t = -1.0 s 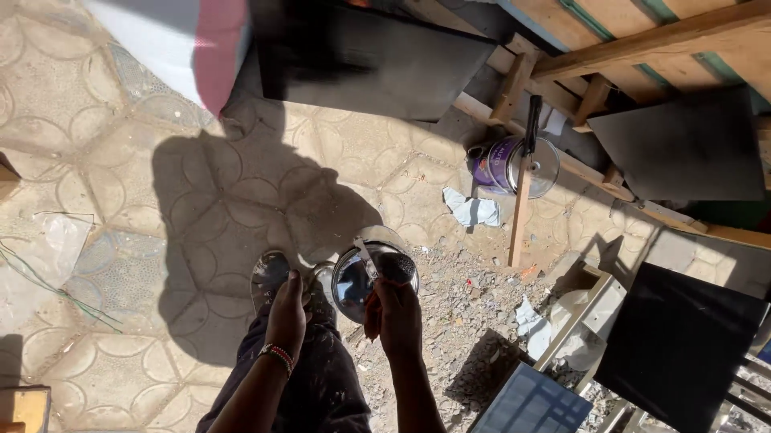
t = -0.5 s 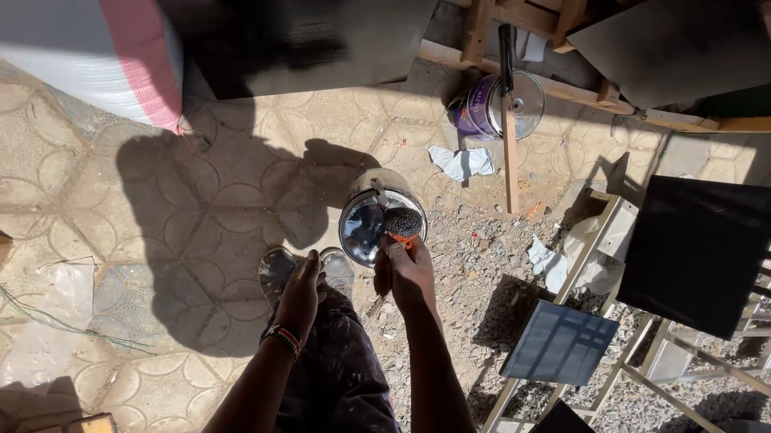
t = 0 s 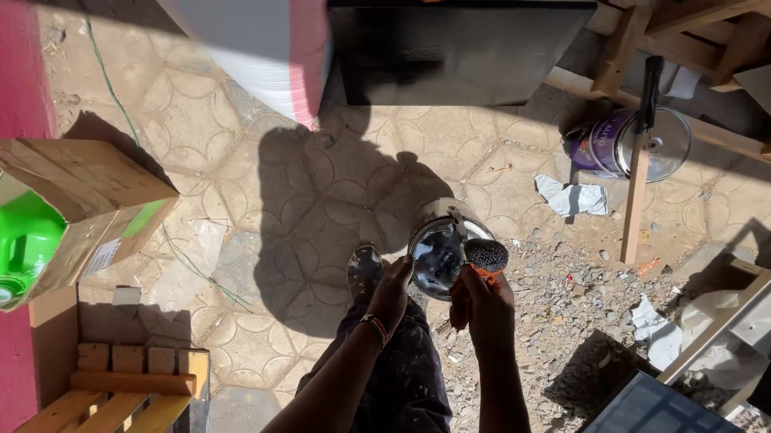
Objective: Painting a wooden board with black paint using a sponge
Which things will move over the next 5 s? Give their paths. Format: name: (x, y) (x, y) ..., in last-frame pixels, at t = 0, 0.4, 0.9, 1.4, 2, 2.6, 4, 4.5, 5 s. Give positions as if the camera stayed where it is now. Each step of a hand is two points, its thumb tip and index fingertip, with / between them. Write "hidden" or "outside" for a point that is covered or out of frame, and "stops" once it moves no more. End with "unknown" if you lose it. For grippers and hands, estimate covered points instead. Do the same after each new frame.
silver paint can with blue bands: (446, 250) (413, 257) (484, 267) (711, 361) outside (732, 187) (734, 136) (707, 75) (713, 75)
orange sponge with black-painted end: (483, 263) (443, 272) (488, 287) (706, 373) outside outside outside outside (763, 112)
left hand: (410, 255)/(412, 254) (374, 262)/(383, 264) (429, 267)/(426, 266) (571, 326)/(571, 335) (619, 257)/(619, 262) (584, 194)/(582, 184) (647, 229)/(611, 228) (723, 193)/(696, 189) (713, 187)/(693, 185)
right hand: (458, 271)/(458, 287) (424, 280)/(422, 312) (477, 300)/(480, 301) (713, 385)/(692, 376) outside outside outside outside (746, 121)/(751, 107)

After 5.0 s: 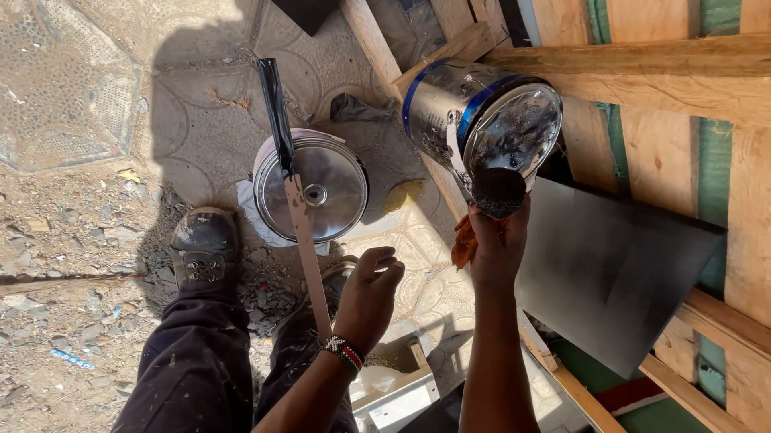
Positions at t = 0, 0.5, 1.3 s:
orange sponge with black-painted end: (492, 204) (538, 166) (536, 139)
left hand: (402, 263)/(396, 251) (414, 249)/(416, 235) (460, 226)/(473, 192)
right hand: (475, 206)/(488, 193) (521, 184)/(557, 174) (583, 145)/(611, 129)

